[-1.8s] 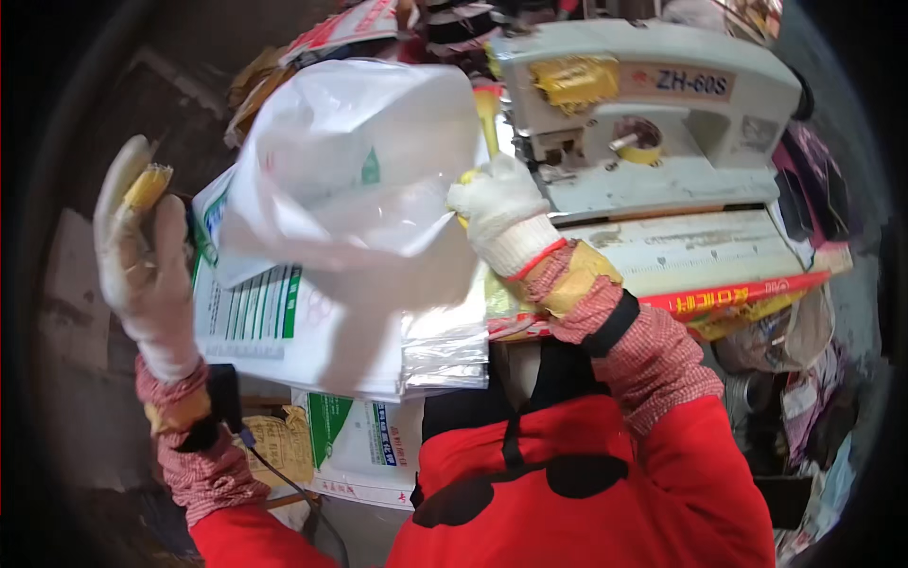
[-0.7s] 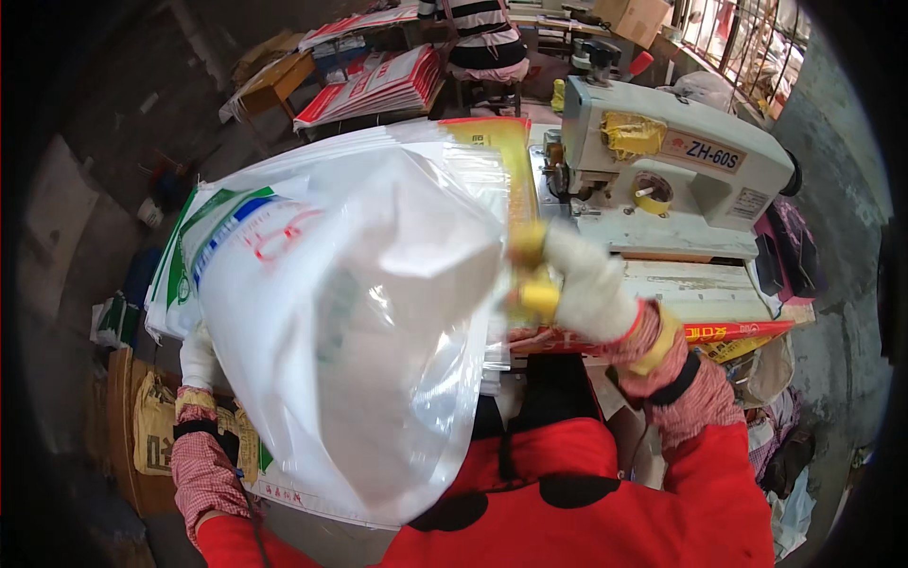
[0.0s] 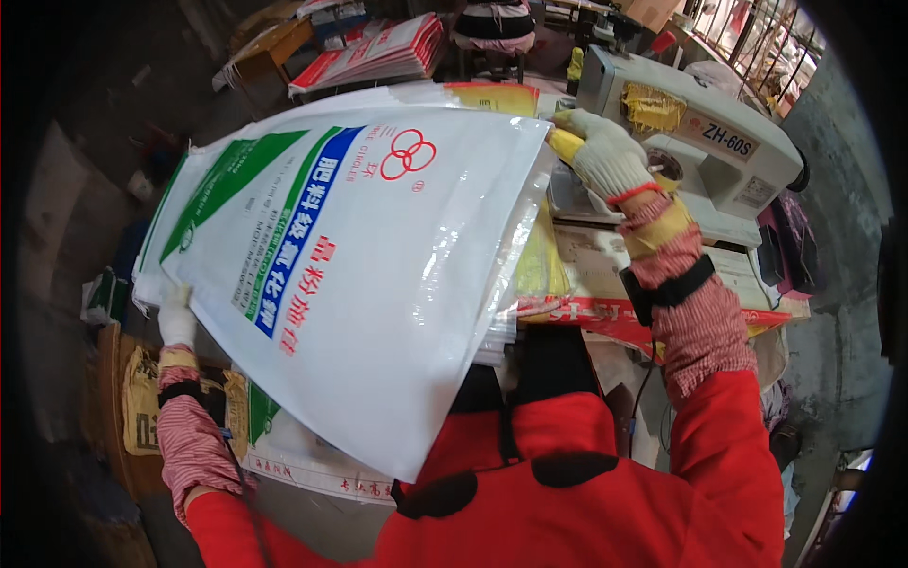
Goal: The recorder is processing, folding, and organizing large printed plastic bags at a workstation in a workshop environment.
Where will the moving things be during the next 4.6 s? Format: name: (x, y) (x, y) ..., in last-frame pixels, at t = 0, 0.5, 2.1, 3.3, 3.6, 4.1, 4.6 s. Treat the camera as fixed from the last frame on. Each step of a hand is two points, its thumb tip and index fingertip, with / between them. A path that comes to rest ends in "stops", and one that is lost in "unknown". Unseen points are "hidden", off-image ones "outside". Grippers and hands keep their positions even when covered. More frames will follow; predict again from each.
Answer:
white printed fertilizer bag with clear liner: (355, 256) (349, 265) (335, 342) (336, 417) (323, 408) (322, 397) (367, 410)
left hand: (193, 299)/(190, 289) (321, 372)/(293, 368) (339, 463)/(341, 469) (421, 507)/(413, 508) (382, 457)/(377, 467) (382, 466)/(377, 468) (328, 322)/(317, 303)
right hand: (551, 134)/(558, 131) (515, 249)/(514, 239) (531, 349)/(522, 344) (425, 357)/(409, 341) (420, 363)/(409, 345) (426, 361)/(424, 341) (470, 423)/(450, 414)

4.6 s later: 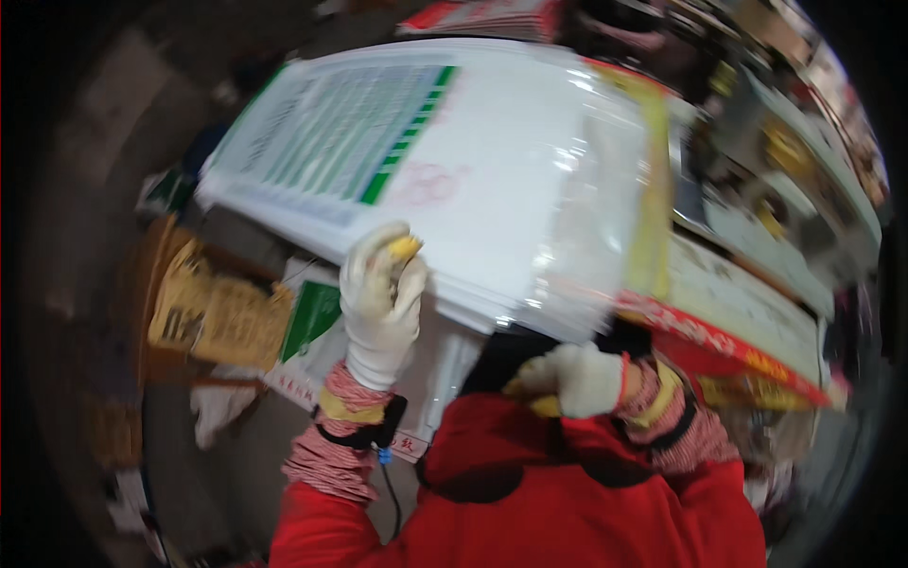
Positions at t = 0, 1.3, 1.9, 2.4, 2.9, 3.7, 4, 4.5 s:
white printed fertilizer bag with clear liner: (418, 163) (433, 150) (454, 159) (458, 157) (431, 179) (425, 210) (416, 198) (468, 178)
left hand: (417, 263)/(410, 239) (560, 199)/(556, 190) (527, 108)/(518, 122) (508, 110)/(498, 109) (451, 405)/(468, 403) (550, 114)/(563, 113) (542, 53)/(547, 55) outside
right hand: (535, 408)/(515, 393) (629, 182)/(610, 211) (594, 178)/(606, 191) (587, 195)/(588, 186) (597, 116)/(585, 123) (518, 172)/(500, 148) (529, 140)/(504, 145) (549, 333)/(537, 313)

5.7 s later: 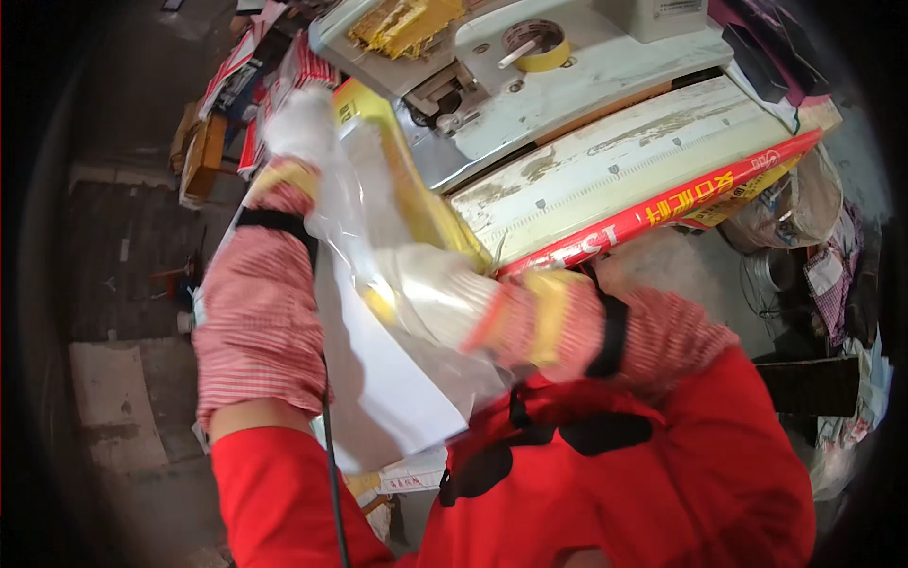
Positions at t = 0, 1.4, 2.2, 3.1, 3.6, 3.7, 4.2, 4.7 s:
white printed fertilizer bag with clear liner: (376, 341) (344, 235) (330, 220) (341, 219) (352, 221) (347, 239) (333, 175) (323, 260)
left hand: (309, 122)/(303, 114) (321, 83)/(317, 76) (340, 403)/(400, 322) (401, 394)/(332, 359) (478, 429)/(459, 402) (465, 420)/(445, 400) (440, 353)/(413, 342) (436, 445)/(425, 428)
right hand: (376, 309)/(372, 292) (437, 174)/(448, 167) (454, 182)/(451, 174) (441, 181)/(445, 169) (445, 286)/(448, 281) (424, 207)/(435, 168) (433, 188)/(435, 179) (467, 217)/(475, 208)

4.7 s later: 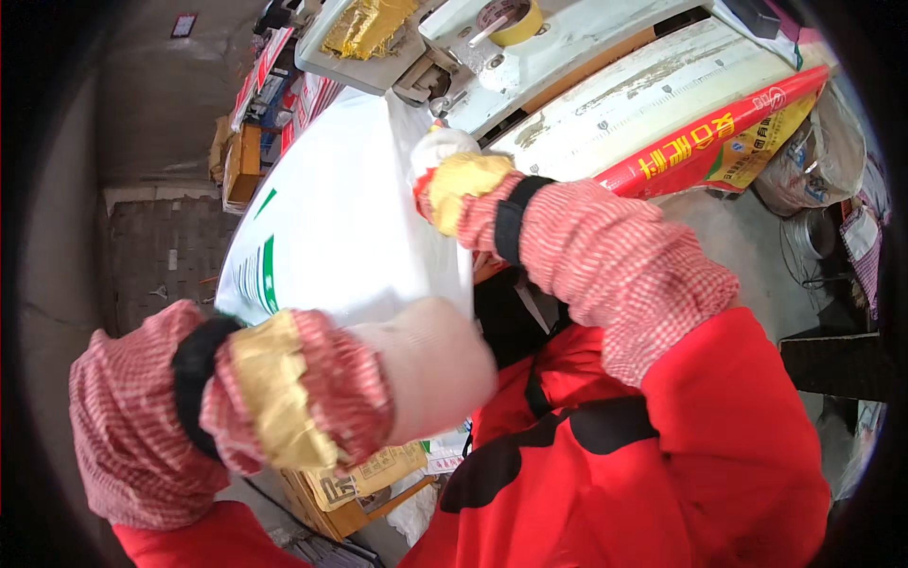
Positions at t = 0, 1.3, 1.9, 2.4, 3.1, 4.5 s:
white printed fertilizer bag with clear liner: (340, 227) (337, 176) (330, 200) (268, 173) (217, 248) (346, 346)
left hand: (431, 391)/(424, 376) (521, 317)/(515, 292) (478, 306)/(469, 292) (405, 135)/(401, 135) (289, 293)/(243, 268) (379, 424)/(403, 408)
right hand: (483, 186)/(489, 177) (447, 132)/(441, 154) (459, 160)/(461, 149) (415, 168)/(413, 138) (342, 189)/(350, 175) (382, 233)/(368, 199)

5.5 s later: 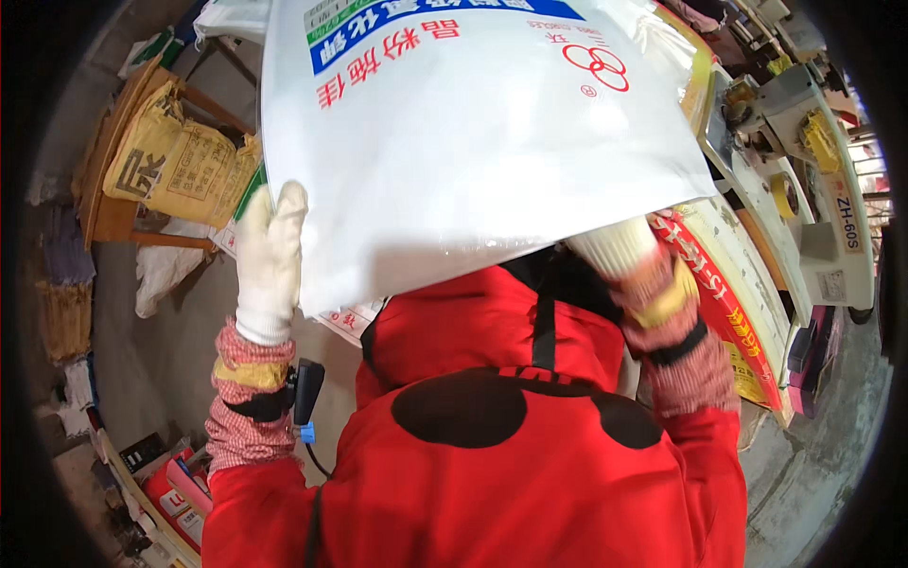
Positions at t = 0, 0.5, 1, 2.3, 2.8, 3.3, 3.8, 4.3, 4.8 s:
white printed fertilizer bag with clear liner: (454, 106) (460, 113) (372, 152) (334, 206) (353, 227) stops
white printed fertilizer bag with clear liner: (459, 16) (459, 16) (459, 16) (459, 16) (459, 16) (455, 23) (452, 15) outside (432, 61)
left hand: (289, 185)/(307, 195) (300, 231)/(312, 229) (337, 297)/(337, 291) (340, 312)/(336, 304) (549, 133)/(564, 100) (586, 111)/(590, 103) (631, 68)/(618, 65) (581, 58)/(572, 46) (668, 56)/(682, 45)
right hand: (581, 240)/(569, 210) (675, 234)/(674, 212) (575, 257)/(569, 247) (497, 241)/(493, 216) (616, 200)/(598, 192) (673, 107)/(653, 111) (624, 60)/(620, 68) (590, 22)/(581, 11) (663, 43)/(638, 26)

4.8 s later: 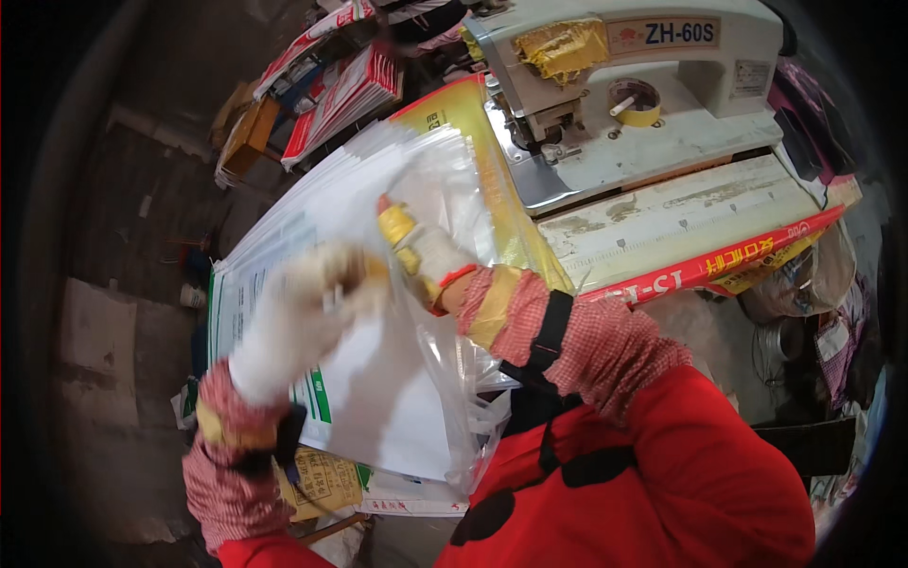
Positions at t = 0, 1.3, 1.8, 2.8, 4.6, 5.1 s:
white printed fertilizer bag with clear liner: (362, 341) (378, 289) (404, 293) (456, 357) (403, 164) (412, 233)
left hand: (383, 311)/(378, 282) (341, 52)/(336, 52) (362, 62)/(355, 64) (462, 135)/(466, 118) (601, 264)/(651, 234) (585, 208)/(574, 207)
right hand: (413, 200)/(392, 210) (513, 377)/(519, 374) (555, 246)/(561, 192) (584, 315)/(563, 305) (532, 178)/(529, 173) (524, 190)/(523, 185)

